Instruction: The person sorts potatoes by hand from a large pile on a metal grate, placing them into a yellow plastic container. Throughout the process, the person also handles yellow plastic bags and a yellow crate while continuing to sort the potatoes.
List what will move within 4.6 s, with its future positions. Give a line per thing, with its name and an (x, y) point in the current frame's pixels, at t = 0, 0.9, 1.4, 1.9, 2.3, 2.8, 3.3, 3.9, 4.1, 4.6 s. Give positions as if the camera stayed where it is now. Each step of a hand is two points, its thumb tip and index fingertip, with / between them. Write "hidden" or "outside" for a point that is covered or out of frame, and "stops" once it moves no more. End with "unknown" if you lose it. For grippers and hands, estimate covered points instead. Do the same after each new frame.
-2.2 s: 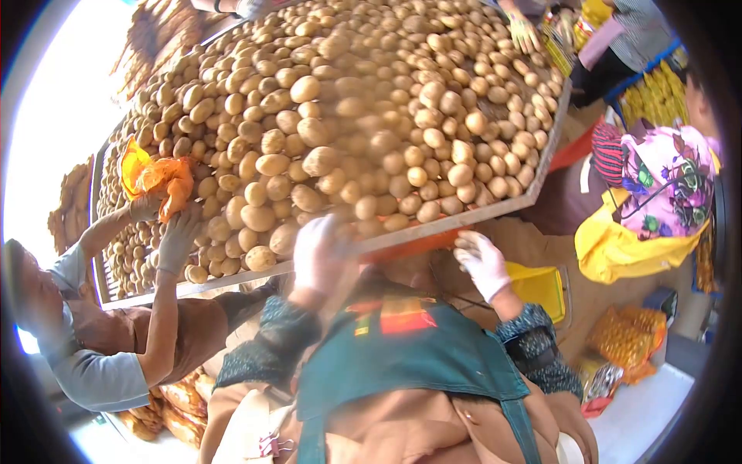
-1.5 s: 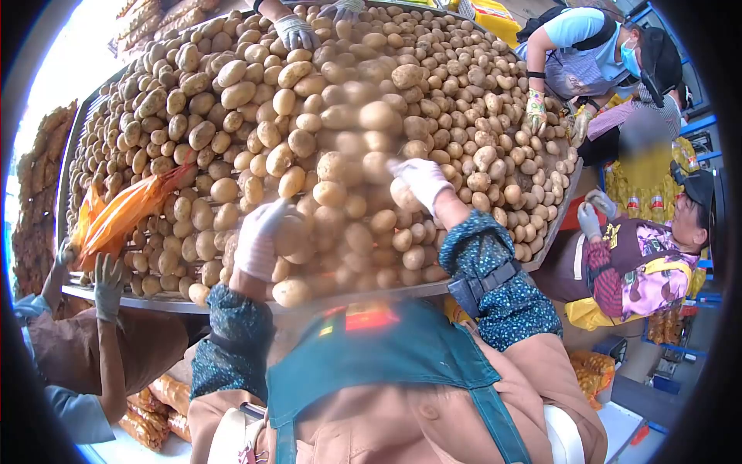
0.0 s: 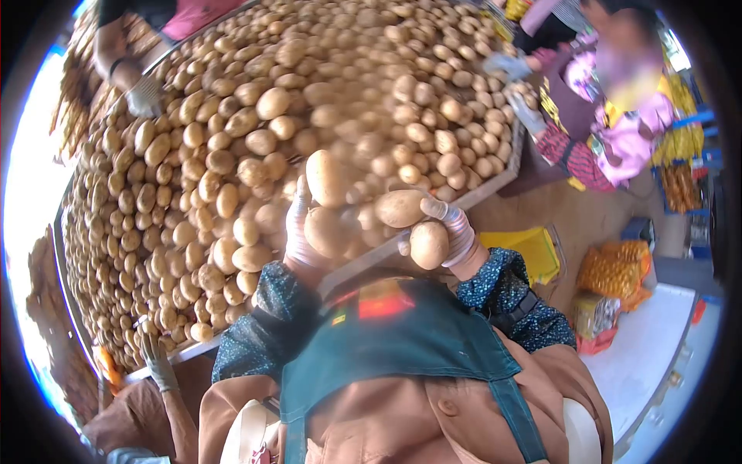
pair of potatoes: (415, 226) (506, 276) hidden hidden hidden hidden hidden hidden hidden hidden
large round potato: hidden hidden (258, 106) (258, 106) (258, 106) (255, 75) (295, 91) (331, 136) (328, 176) (383, 183)
round brown potato: hidden hidden hidden hidden hidden (268, 99) (293, 141) (357, 177) (357, 217) (406, 225)
large oval potato: hidden hidden hidden hidden (198, 151) (208, 163) (154, 134) (107, 107) (172, 54) hidden
left hand: (300, 178)/(343, 180) (499, 246)/(489, 239) (250, 183)/(235, 170) (265, 145)/(264, 116) (165, 132)/(191, 122) (194, 159)/(206, 160) (277, 158)/(287, 176) (268, 188)/(264, 185) (228, 205)/(253, 198) (343, 196)/(342, 182)
right hand: (430, 201)/(389, 195) (514, 262)/(504, 262) (326, 177)/(329, 164) (282, 158)/(282, 123) (261, 107)/(266, 92) (259, 70)/(252, 80) (284, 114)/(299, 69) (344, 124)/(319, 149) (346, 158)/(312, 180) (414, 162)/(362, 183)

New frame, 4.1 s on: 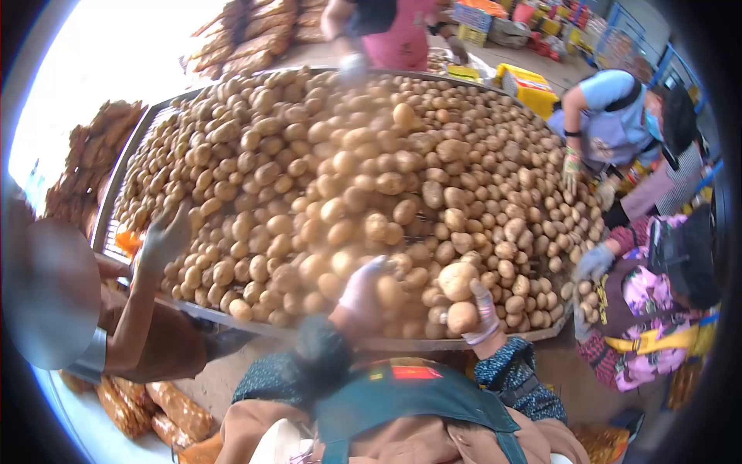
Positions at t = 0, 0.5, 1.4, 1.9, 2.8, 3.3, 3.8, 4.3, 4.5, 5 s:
large round potato: (459, 281) (486, 303) (539, 402) hidden hidden hidden hidden hidden hidden hidden
round brown potato: (463, 317) (485, 336) (528, 407) hidden hidden hidden hidden hidden hidden hidden
pair of oval potatoes: hidden hidden hidden hidden hidden (533, 262) (539, 273) (440, 259) (389, 269) (331, 272)
left hand: (386, 258)/(402, 263) (457, 296)/(457, 285) (468, 329)/(465, 324) (398, 343)/(405, 321) (411, 269)/(415, 249) (486, 247)/(493, 230) (526, 259)/(527, 264) (418, 235)/(451, 245) (365, 246)/(394, 247) (301, 257)/(331, 247)
right hand: (479, 279)/(446, 276) (514, 302)/(473, 295) (548, 402)/(542, 398) (491, 327)/(498, 312) (456, 274)/(456, 250) (562, 253)/(531, 244) (558, 272)/(534, 261) (519, 228)/(533, 210) (527, 225)/(539, 200) (536, 226)/(549, 211)

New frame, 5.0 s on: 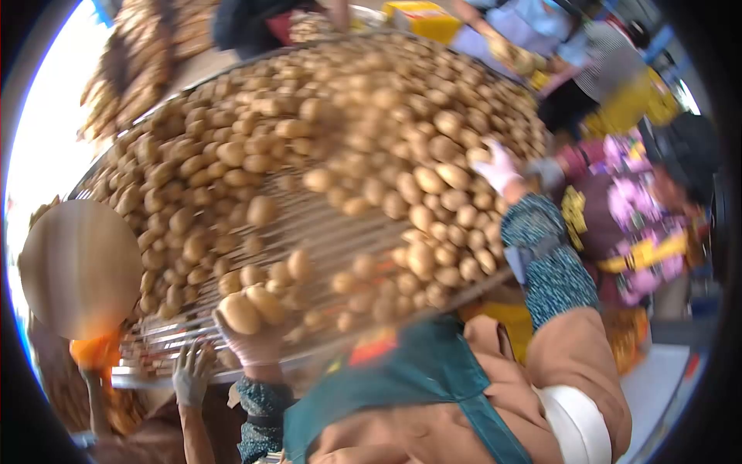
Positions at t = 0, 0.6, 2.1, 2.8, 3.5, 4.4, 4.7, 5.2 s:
pair of oval potatoes: (253, 309) (314, 292) (538, 351) hidden hidden hidden hidden hidden
pair of long potatoes: hidden hidden hidden hidden hidden (467, 226) (495, 253) (519, 339)
oval potato: hidden hidden hidden hidden hidden hidden (358, 140) (479, 286)
left hand: (215, 307)/(242, 281) (279, 285)/(313, 270) (537, 342)/(533, 347) (403, 324)/(399, 298) (394, 217)/(391, 200) (363, 148)/(361, 142) (361, 148)/(356, 131) (479, 264)/(487, 270)
right hand: (472, 164)/(482, 141) (444, 204)/(459, 180) (530, 360)/(523, 353) (429, 298)/(439, 261) (425, 224)/(436, 198) (501, 221)/(470, 214) (530, 245)/(502, 236) (543, 335)/(525, 326)

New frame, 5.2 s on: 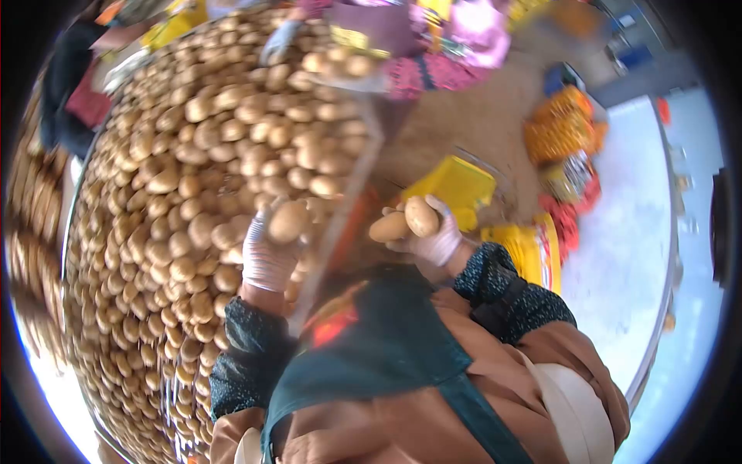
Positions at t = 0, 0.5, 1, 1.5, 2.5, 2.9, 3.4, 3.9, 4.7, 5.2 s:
pair of long potatoes: (407, 222) (475, 212) hidden hidden hidden hidden hidden hidden hidden hidden
oval potato: (289, 222) (462, 192) hidden hidden hidden hidden hidden hidden hidden hidden
pair of potatoes: hidden hidden hidden hidden (115, 213) (143, 212) (193, 210) (267, 210) (460, 194) hidden
pair of potatoes: hidden hidden hidden hidden hidden (206, 150) (235, 177) (334, 190) (463, 199) hidden
left hand: (262, 205)/(287, 197) (449, 193)/(452, 192) (263, 247)/(254, 231) (173, 195)/(163, 182) (107, 204)/(121, 197) (169, 185)/(163, 169) (167, 177)/(159, 164) (241, 189)/(275, 176) (445, 187)/(435, 189) (242, 252)/(242, 242)
right hand: (433, 195)/(402, 203) (491, 204)/(475, 202) (301, 154)/(297, 144) (224, 142)/(222, 122) (222, 162)/(222, 158) (205, 161)/(205, 153) (223, 171)/(212, 166) (337, 159)/(307, 180) (479, 198)/(469, 200) (268, 158)/(265, 151)

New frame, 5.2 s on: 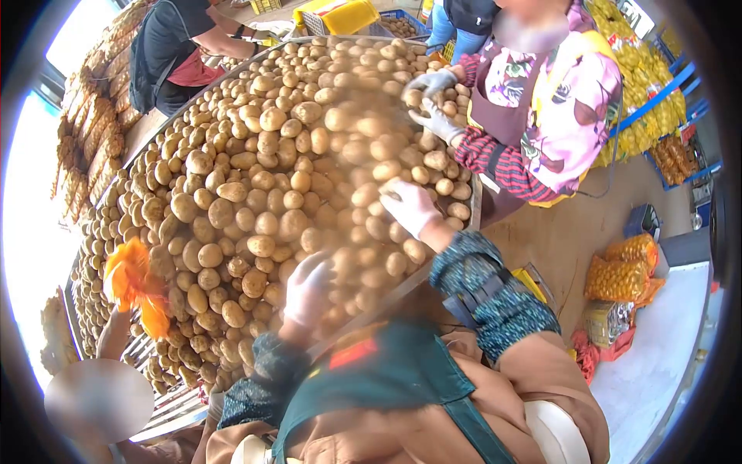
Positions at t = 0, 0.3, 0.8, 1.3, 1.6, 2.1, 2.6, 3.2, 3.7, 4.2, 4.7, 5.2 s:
pair of pale potatoes: hidden hidden hidden (307, 156) (277, 206) (274, 227) (285, 234) (294, 229) (286, 217) (300, 206) (367, 238) (476, 285)
pair of round potatoes: hidden hidden hidden hidden hidden hidden hidden hidden (346, 110) (332, 162) (427, 229) (502, 307)
left hand: (326, 264)/(327, 255) (286, 242)/(290, 233) (285, 211)/(294, 204) (274, 187)/(297, 184) (254, 191)/(282, 184) (253, 212)/(285, 203) (262, 216)/(297, 209) (272, 210)/(306, 207) (262, 199)/(296, 195) (270, 185)/(311, 179) (344, 200)/(391, 211) (474, 257)/(485, 271)
right hand: (383, 200)/(382, 192) (332, 149)/(327, 138) (331, 146)/(318, 132) (305, 170)/(302, 151) (315, 109)/(328, 101) (351, 101)/(358, 96) (361, 115)/(362, 104) (353, 119)/(358, 107) (350, 118)/(350, 103) (338, 177)/(331, 142) (433, 221)/(409, 212) (514, 293)/(496, 294)

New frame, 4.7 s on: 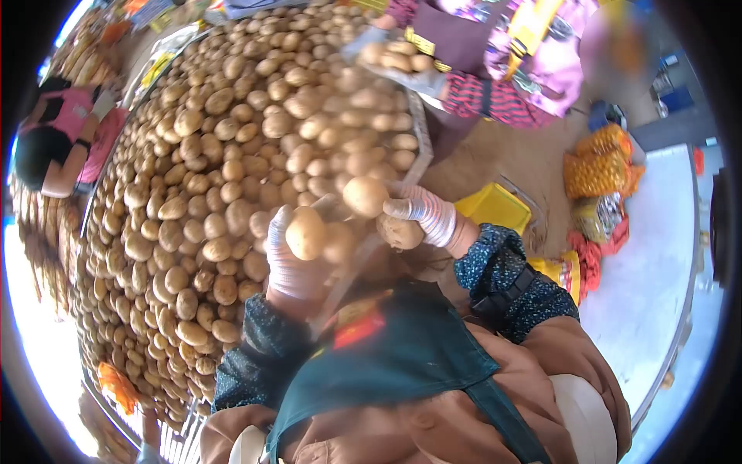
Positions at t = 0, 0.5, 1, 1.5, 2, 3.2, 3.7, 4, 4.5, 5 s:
pair of pale potatoes: (319, 237) (454, 238) (500, 215) hidden hidden hidden hidden hidden hidden hidden
pair of round potatoes: (381, 211) (487, 248) (506, 227) hidden hidden hidden hidden hidden hidden hidden
oval potato: hidden hidden hidden hidden hidden hidden hidden hidden (270, 289) (269, 306)
large oval potato: hidden hidden hidden hidden hidden hidden hidden hidden (306, 236) (267, 266)
left hand: (279, 206)/(336, 196) (445, 210)/(460, 220) (480, 229)/(477, 222) (322, 253)/(307, 226) (322, 251)/(313, 219) (312, 104)/(299, 97) (282, 165)/(302, 164) (308, 214)/(315, 207) (251, 268)/(264, 263) (243, 293)/(265, 254)
right hand: (386, 204)/(357, 192) (496, 233)/(477, 235) (510, 233)/(507, 228) (353, 192)/(344, 173) (317, 199)/(304, 176) (377, 190)/(383, 161) (375, 187)/(379, 159) (374, 190)/(377, 164) (346, 245)/(331, 223) (273, 274)/(265, 243)

